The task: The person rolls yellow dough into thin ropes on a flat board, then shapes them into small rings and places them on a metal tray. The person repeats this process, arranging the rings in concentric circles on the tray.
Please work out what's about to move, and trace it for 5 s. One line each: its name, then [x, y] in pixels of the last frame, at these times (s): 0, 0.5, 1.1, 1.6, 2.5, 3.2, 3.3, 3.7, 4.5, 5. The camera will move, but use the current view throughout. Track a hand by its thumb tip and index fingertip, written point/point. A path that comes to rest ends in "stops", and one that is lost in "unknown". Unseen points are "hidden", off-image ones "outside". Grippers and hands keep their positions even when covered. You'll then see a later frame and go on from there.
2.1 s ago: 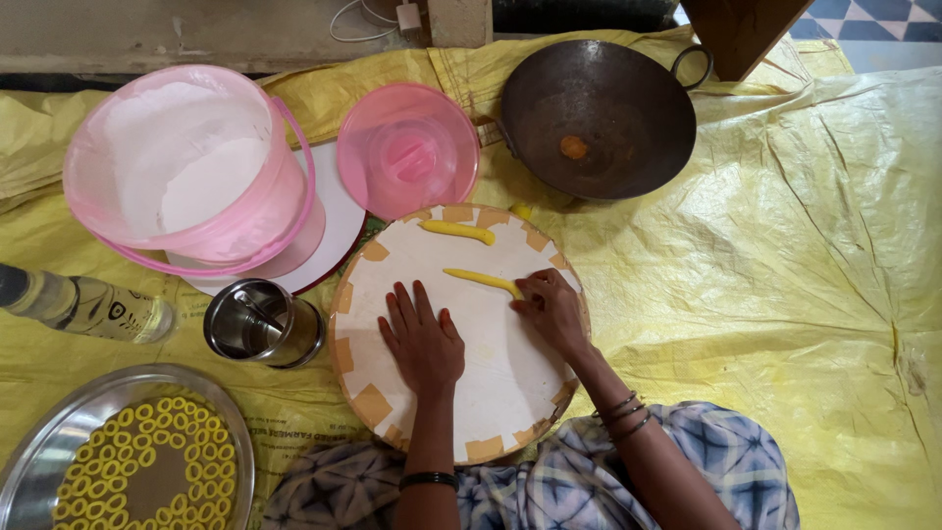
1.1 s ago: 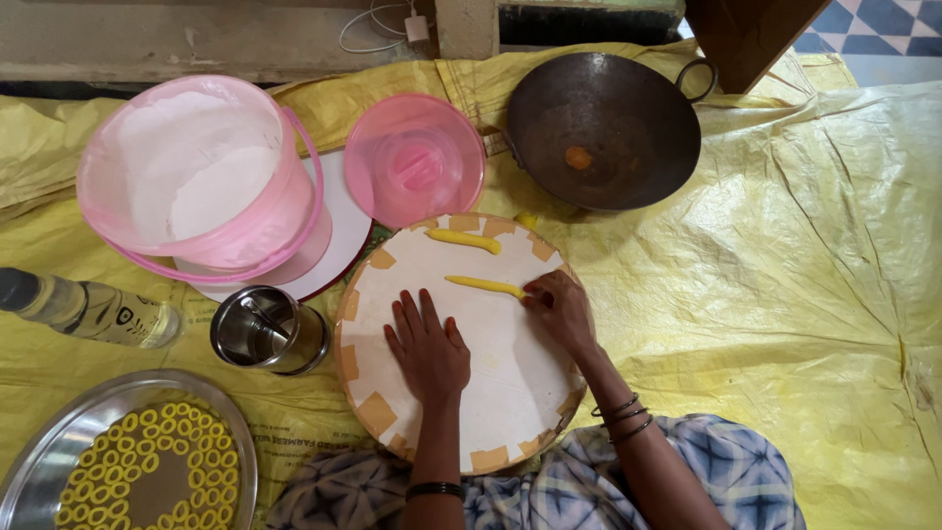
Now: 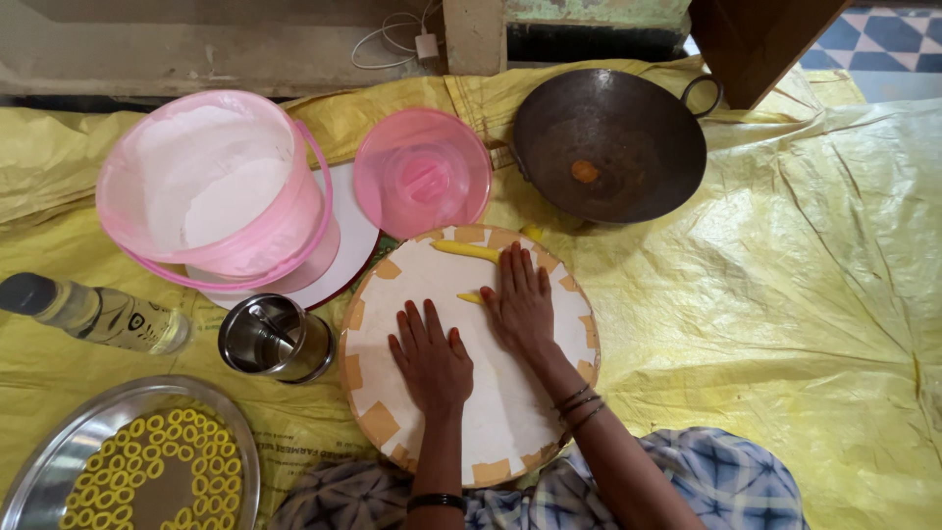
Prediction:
long thin yellow dough rope: [496, 300] [498, 322] [500, 321] [512, 353] [518, 376] [506, 352] [505, 374] [496, 331] [490, 355] [480, 361]
left hand: [452, 329]/[425, 302] [454, 329]/[426, 300] [454, 326]/[428, 298] [434, 343]/[427, 316] [421, 335]/[418, 311] [423, 330]/[425, 308] [423, 329]/[424, 308] [422, 328]/[423, 308] [411, 321]/[418, 302] [400, 315]/[414, 299]
right hand: [486, 285]/[510, 249] [488, 331]/[508, 293] [495, 334]/[505, 290] [504, 388]/[514, 343] [483, 412]/[493, 362] [464, 351]/[467, 309] [467, 402]/[471, 353] [450, 311]/[454, 268] [440, 361]/[441, 316] [430, 379]/[430, 335]

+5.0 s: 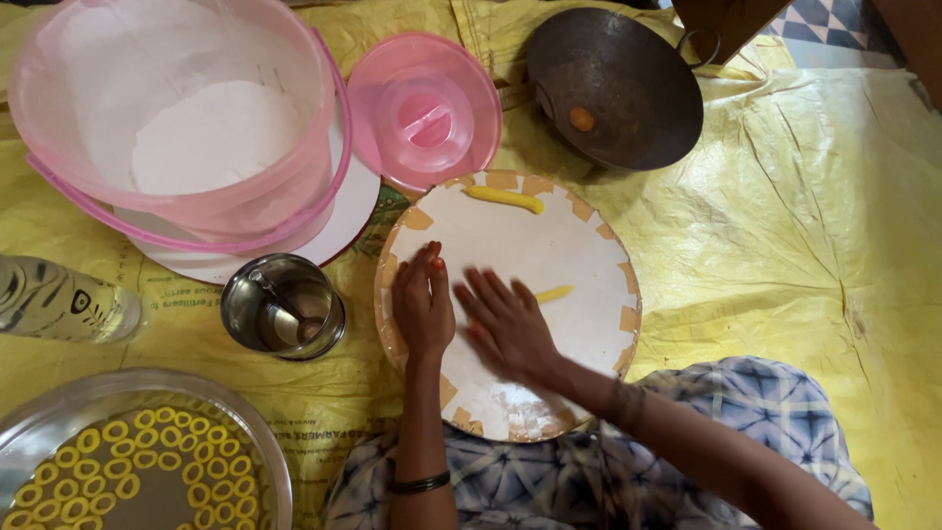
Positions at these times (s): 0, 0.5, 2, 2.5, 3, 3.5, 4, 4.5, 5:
long thin yellow dough rope: [521, 303] [509, 279] [521, 312] [494, 299] [499, 329] [495, 294] [504, 322] [504, 320] [494, 285]
left hand: [436, 259]/[438, 243] [432, 261]/[437, 240] [446, 260]/[426, 242] [541, 243]/[495, 211] [562, 321]/[539, 278] [537, 231]/[503, 193] [559, 303]/[541, 258] [562, 297]/[555, 254] [551, 222]/[523, 178]
right hand: [467, 327]/[461, 281] [452, 276]/[443, 233] [546, 317]/[533, 280] [597, 275]/[585, 252] [584, 257]/[575, 233] stops

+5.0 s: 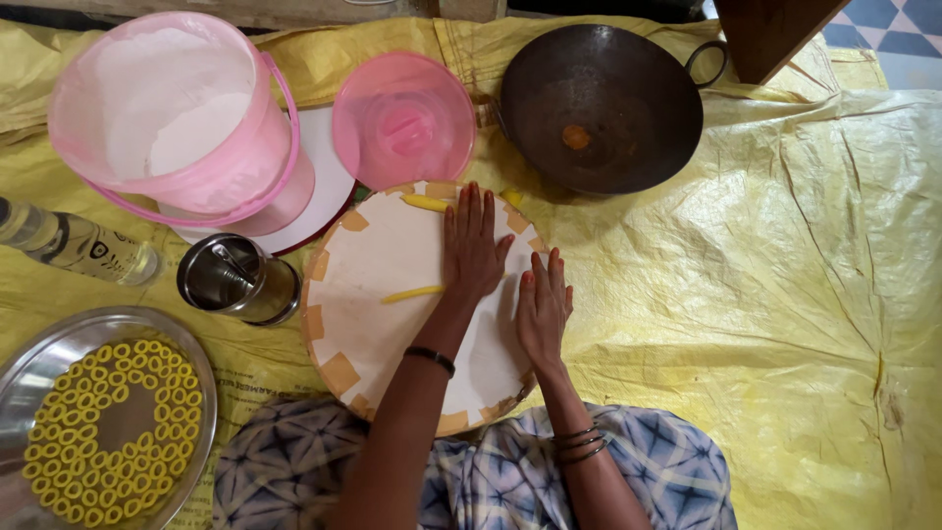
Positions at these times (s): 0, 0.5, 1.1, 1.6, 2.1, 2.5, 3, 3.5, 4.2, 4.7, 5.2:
long thin yellow dough rope: [443, 289] [443, 333] [446, 299] [448, 314] [449, 316] [440, 274] [441, 310] [432, 278] [437, 327] [420, 258] [434, 323]
left hand: [511, 235]/[485, 190] [513, 334]/[495, 281] [486, 252]/[455, 204] [493, 284]/[462, 236] [473, 331]/[441, 283] [456, 242]/[420, 200] [467, 320]/[426, 274] [438, 254]/[396, 210] [449, 353]/[420, 303] [415, 208]/[375, 169] [464, 353]/[440, 296]

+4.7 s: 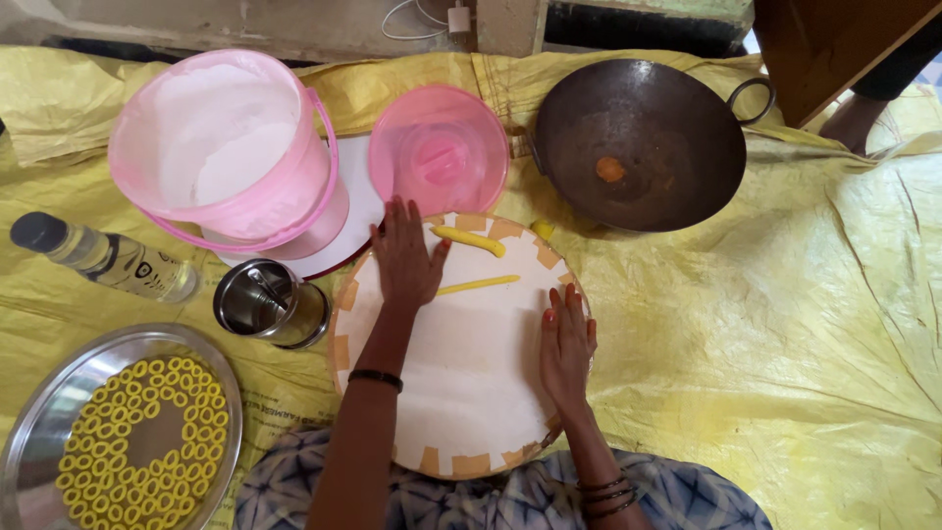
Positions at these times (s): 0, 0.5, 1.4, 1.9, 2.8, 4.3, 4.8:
long thin yellow dough rope: [450, 289] [460, 355] [460, 362] [454, 314] [461, 310] [462, 351] [464, 304]
left hand: [448, 239]/[410, 201] [490, 388]/[468, 329] [523, 391]/[493, 336] [516, 263]/[472, 226] [537, 273]/[501, 230] [548, 388]/[534, 332] [552, 271]/[520, 224]
right hand: [550, 313]/[553, 291] [550, 317]/[555, 295] [556, 313]/[560, 292] [558, 310]/[560, 289] [567, 297]/[572, 275] [567, 299]/[569, 280] [577, 298]/[575, 279]

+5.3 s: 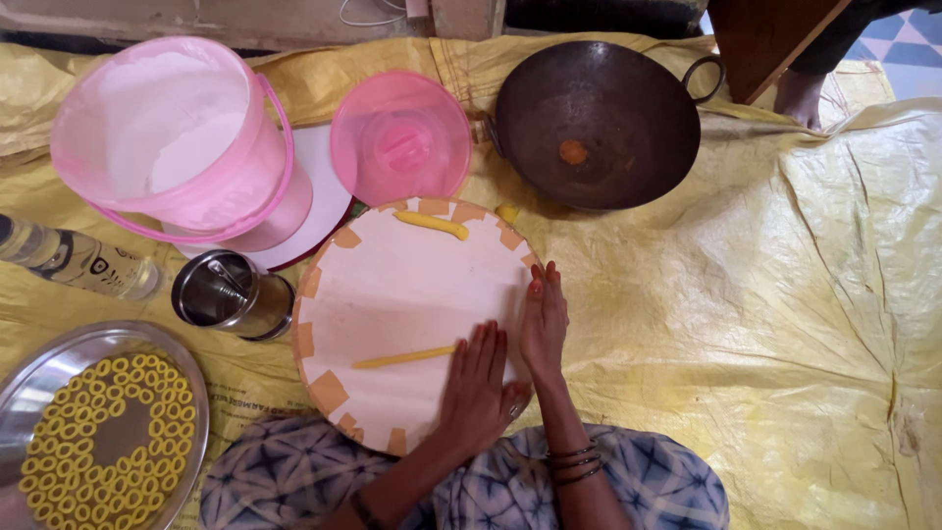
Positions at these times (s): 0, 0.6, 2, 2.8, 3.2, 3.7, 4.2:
long thin yellow dough rope: [433, 352] [427, 287] [435, 340] [440, 299] [433, 322] [429, 340] [431, 329]
left hand: [516, 384]/[498, 332] [480, 253]/[449, 210] [451, 383]/[424, 331] [433, 231]/[424, 208] [438, 320]/[409, 274] [437, 358]/[413, 315] [435, 341]/[437, 318]
right hand: [537, 287]/[535, 269] [536, 285]/[534, 268] [527, 289]/[527, 271] [523, 285]/[528, 268] [525, 290]/[524, 274] [507, 302]/[517, 279] [451, 340]/[450, 323]

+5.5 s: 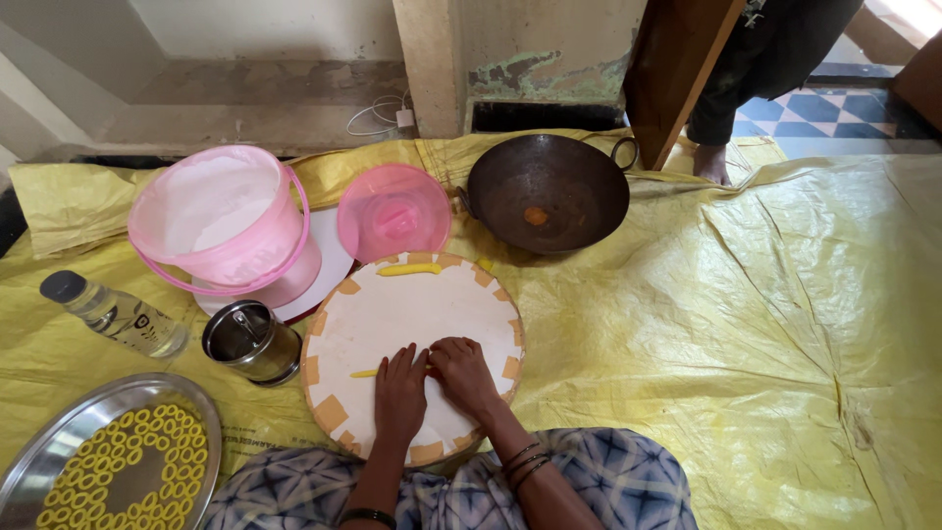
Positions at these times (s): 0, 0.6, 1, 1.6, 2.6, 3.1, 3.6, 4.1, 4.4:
long thin yellow dough rope: [417, 370] [397, 371] [387, 376] [392, 377] [384, 391] [390, 357] [399, 395] [405, 350] [405, 394]
short thin yellow dough piece: hidden hidden [494, 341] [421, 281] [413, 289] stops
left hand: [417, 375]/[422, 350] [421, 375]/[423, 349] [430, 379]/[409, 347] [433, 376]/[409, 343] [436, 404]/[407, 361] [439, 307]/[404, 276] [464, 412]/[438, 364] [463, 304]/[430, 270] [471, 404]/[446, 356]
right hand: [431, 371]/[431, 357] [435, 361]/[438, 355] [506, 324]/[499, 320] [436, 273]/[437, 262] [493, 348]/[490, 331] [499, 333]/[496, 324] stops

